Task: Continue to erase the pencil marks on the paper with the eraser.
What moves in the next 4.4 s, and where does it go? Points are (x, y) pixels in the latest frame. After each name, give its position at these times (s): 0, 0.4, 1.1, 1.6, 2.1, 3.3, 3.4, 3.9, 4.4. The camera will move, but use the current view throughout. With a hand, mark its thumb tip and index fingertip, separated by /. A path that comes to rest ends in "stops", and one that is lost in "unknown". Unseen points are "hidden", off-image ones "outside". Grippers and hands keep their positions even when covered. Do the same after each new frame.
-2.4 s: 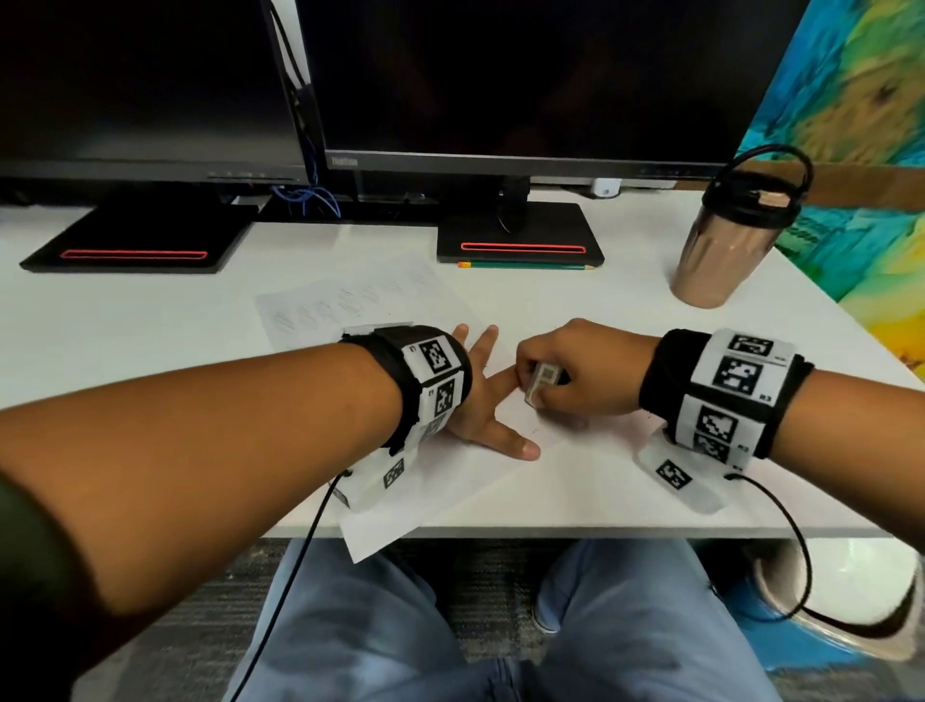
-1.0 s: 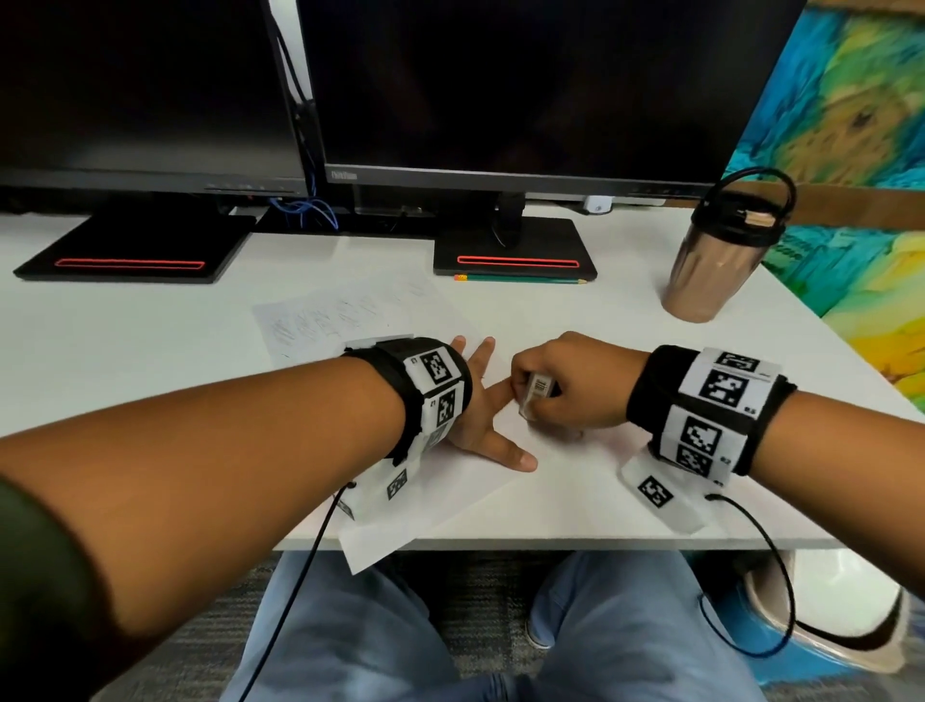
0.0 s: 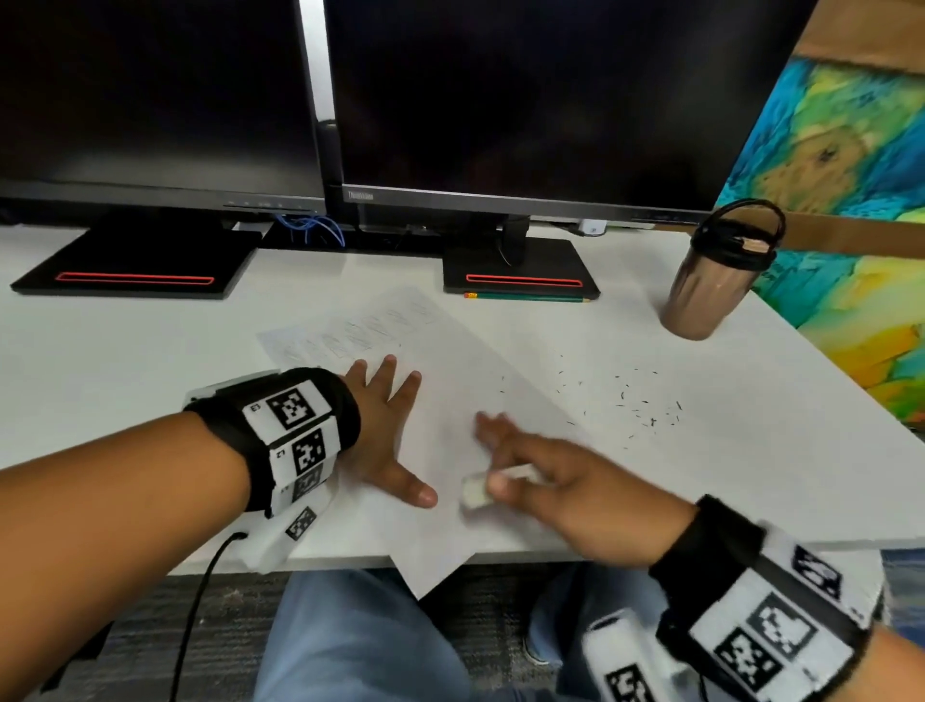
white eraser: (488, 488) (524, 463) (500, 439) (558, 362) (526, 397) (540, 396) (540, 406) (551, 425) (569, 438)
left hand: (429, 501)/(411, 371) (431, 501)/(411, 370) (427, 522)/(419, 383) (416, 520)/(413, 383) (529, 488)/(512, 372) (532, 486)/(519, 370) stops
right hand: (481, 488)/(488, 499) (511, 462)/(514, 475) (489, 435)/(497, 443) (556, 355)/(564, 369) (513, 404)/(514, 405) (521, 411)/(527, 410) (522, 421)/(533, 425) (530, 433)/(541, 434) (548, 448)/(558, 450)

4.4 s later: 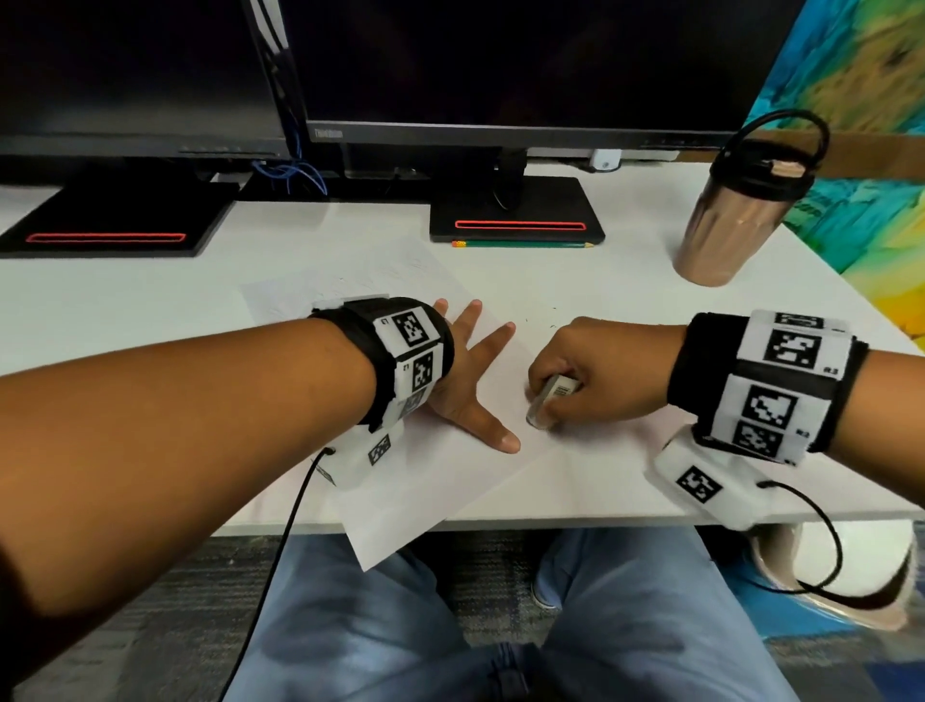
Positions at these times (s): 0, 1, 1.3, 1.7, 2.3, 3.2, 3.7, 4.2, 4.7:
white eraser: (551, 400) (548, 358) (516, 379) (505, 348) (504, 304) (497, 313) (499, 321) (500, 332) (497, 353)
sheet of paper with pencil marks: (421, 379) (424, 359) (400, 404) (447, 396) (459, 366) stops
left hand: (514, 446)/(507, 321) (334, 402)/(320, 329) (373, 483)/(370, 416) (411, 455)/(418, 362) (491, 413)/(475, 291) stops
right hand: (527, 410)/(539, 412) (533, 369)/(531, 368) (489, 385)/(512, 392) (493, 357)/(500, 364) (498, 305)/(503, 306) (485, 322)/(484, 326) (485, 330)/(480, 334) (488, 336)/(481, 341) (481, 359)/(476, 361)

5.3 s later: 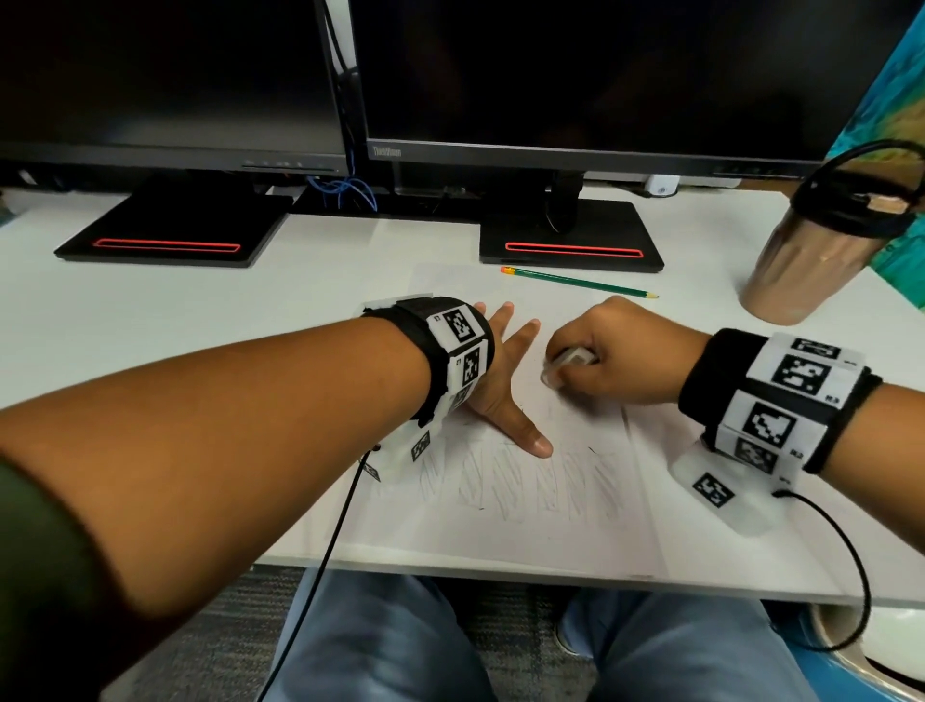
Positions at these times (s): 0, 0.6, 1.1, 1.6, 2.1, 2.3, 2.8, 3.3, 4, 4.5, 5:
white eraser: (565, 363) (559, 383) (562, 386) (599, 336) (551, 370) (553, 367) (549, 352) (553, 351) (560, 385) (560, 373) (563, 370)
sheet of paper with pencil marks: (509, 398) (509, 398) (509, 398) (492, 410) stops
left hand: (542, 449)/(532, 316) (542, 449)/(532, 316) (542, 448)/(532, 316) (521, 462)/(524, 324) (541, 465)/(542, 333) (541, 463)/(543, 332) (543, 460)/(541, 326) stops
right hand: (546, 375)/(544, 378) (547, 390)/(541, 397) (548, 398)/(540, 402) (585, 349)/(571, 347) (540, 377)/(541, 378) (539, 374)/(537, 373) (536, 361)/(538, 364) (537, 361)/(536, 361) (540, 401)/(535, 399) (540, 390)/(535, 388) (541, 387)/(536, 385)

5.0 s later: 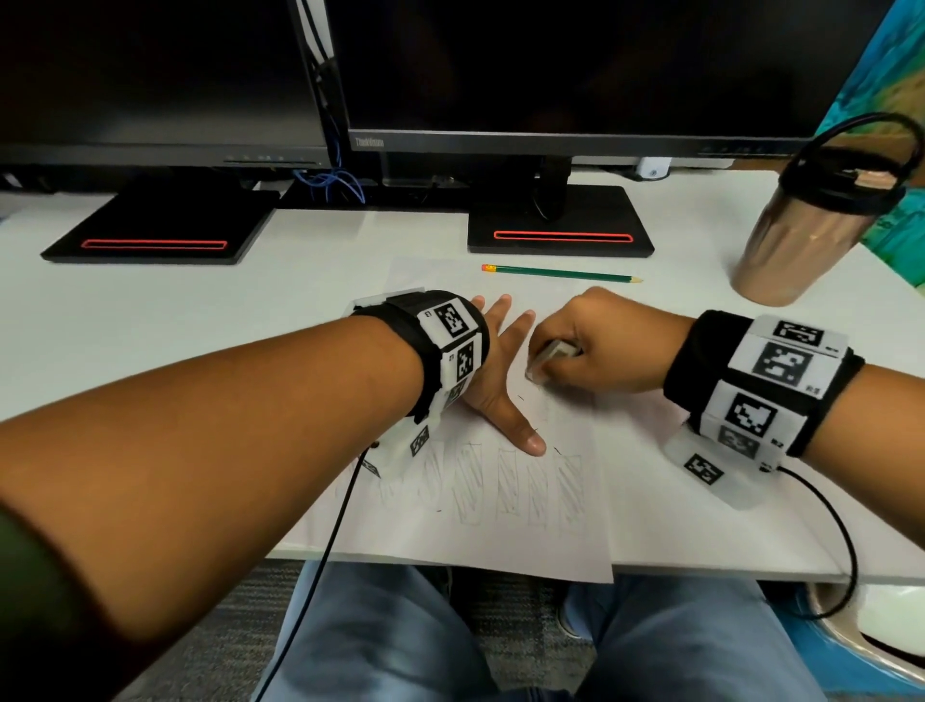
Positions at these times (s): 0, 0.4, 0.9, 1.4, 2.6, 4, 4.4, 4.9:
white eraser: (549, 358) (548, 387) (556, 384) (583, 350) (564, 339) (570, 354) (574, 343) (600, 320)
left hand: (536, 447)/(527, 309) (535, 445)/(527, 308) (534, 448)/(526, 307) (532, 449)/(522, 308) (556, 451)/(554, 315) stops
right hand: (528, 375)/(523, 373) (529, 406)/(519, 409) (536, 402)/(530, 402) (563, 361)/(556, 359) (548, 349)/(539, 348) (550, 369)/(544, 368) (556, 356)/(551, 360) (581, 331)/(572, 333)

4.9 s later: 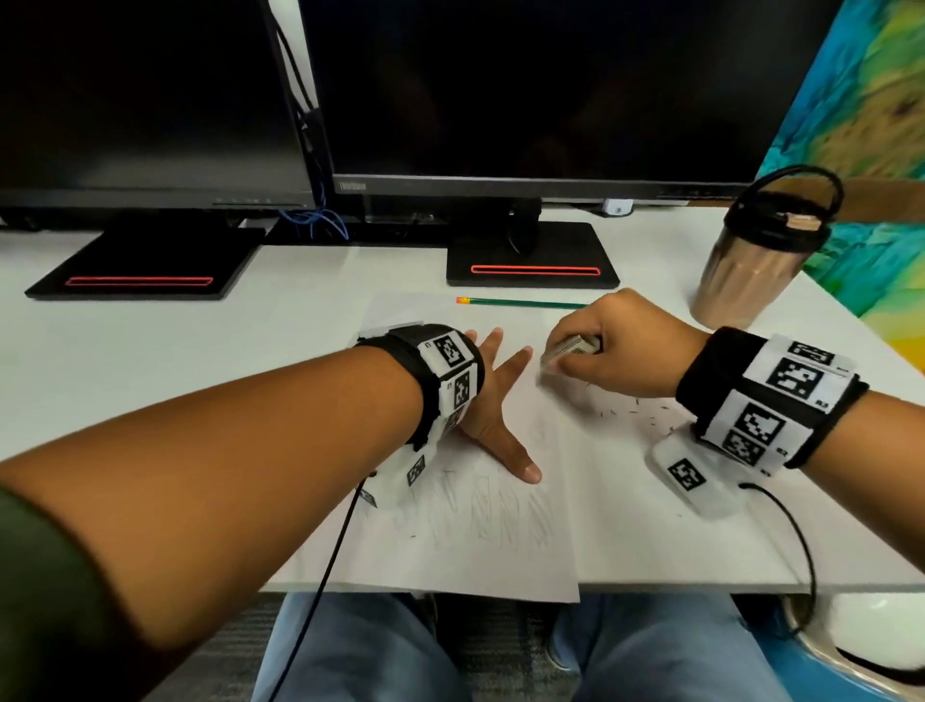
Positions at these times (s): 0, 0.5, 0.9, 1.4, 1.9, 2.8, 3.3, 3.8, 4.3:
white eraser: (568, 350) (541, 403) (542, 396) (546, 390) (550, 410) (576, 361) (434, 477) (475, 440) (526, 407)
sheet of paper with pencil marks: (452, 427) (452, 427) (452, 427) (452, 427) (452, 427) (452, 427) (433, 434) (446, 427) (452, 429)
left hand: (533, 477)/(528, 345) (533, 501)/(534, 367) (535, 498)/(538, 367) (536, 498)/(542, 359) (537, 498)/(541, 361) (532, 499)/(528, 354) (370, 526)/(393, 378) (371, 527)/(404, 375) (371, 533)/(409, 377)
right hand: (550, 361)/(543, 363) (527, 410)/(522, 416) (530, 405)/(528, 412) (533, 409)/(530, 409) (534, 427)/(535, 427) (556, 371)/(551, 364) (445, 466)/(441, 464) (486, 431)/(484, 400) (524, 398)/(528, 377)

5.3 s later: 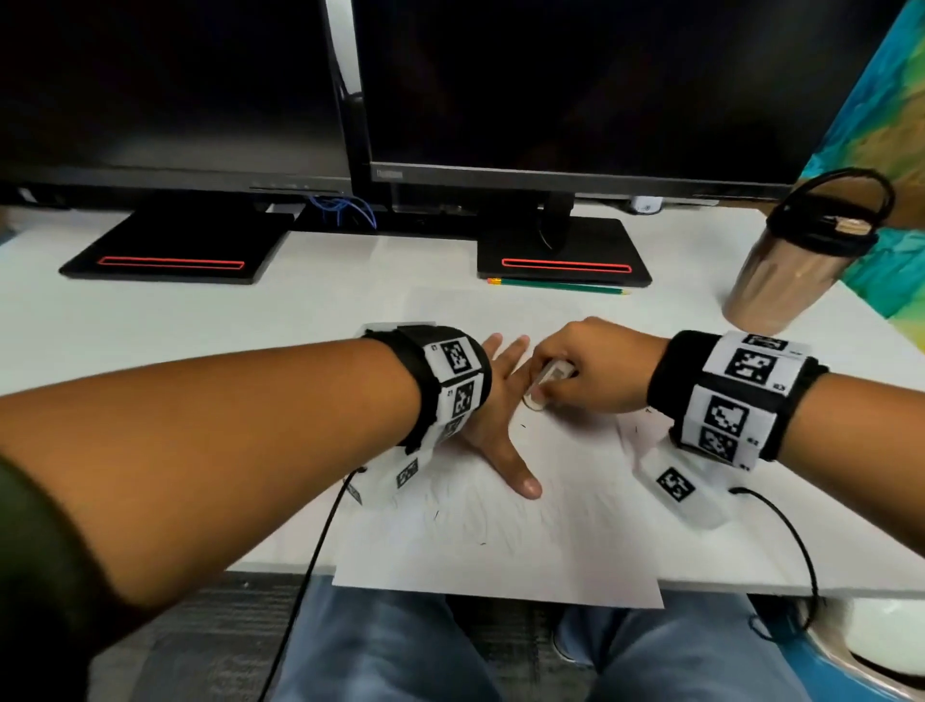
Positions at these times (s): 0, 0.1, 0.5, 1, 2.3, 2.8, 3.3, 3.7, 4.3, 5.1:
white eraser: (548, 384) (546, 387) (555, 391) (561, 417) (559, 418) (573, 419) (605, 398) (490, 473) (623, 401) (581, 380)
sheet of paper with pencil marks: (503, 428) (503, 428) (503, 428) (503, 428) (503, 428) (503, 428) (503, 428) (503, 428) (478, 415) (470, 390)
left hand: (529, 495)/(542, 355) (528, 494)/(543, 357) (532, 491)/(545, 355) (531, 493)/(546, 352) (531, 489)/(545, 353) (528, 492)/(546, 352) (534, 485)/(545, 346) (482, 501)/(494, 355) (473, 492)/(465, 344) (579, 479)/(556, 358)
right hand: (532, 394)/(534, 393) (531, 402)/(535, 403) (544, 402)/(542, 408) (545, 425)/(545, 426) (543, 422)/(553, 424) (556, 425)/(565, 428) (596, 396)/(585, 400) (496, 476)/(490, 480) (626, 394)/(635, 412) (569, 387)/(569, 387)

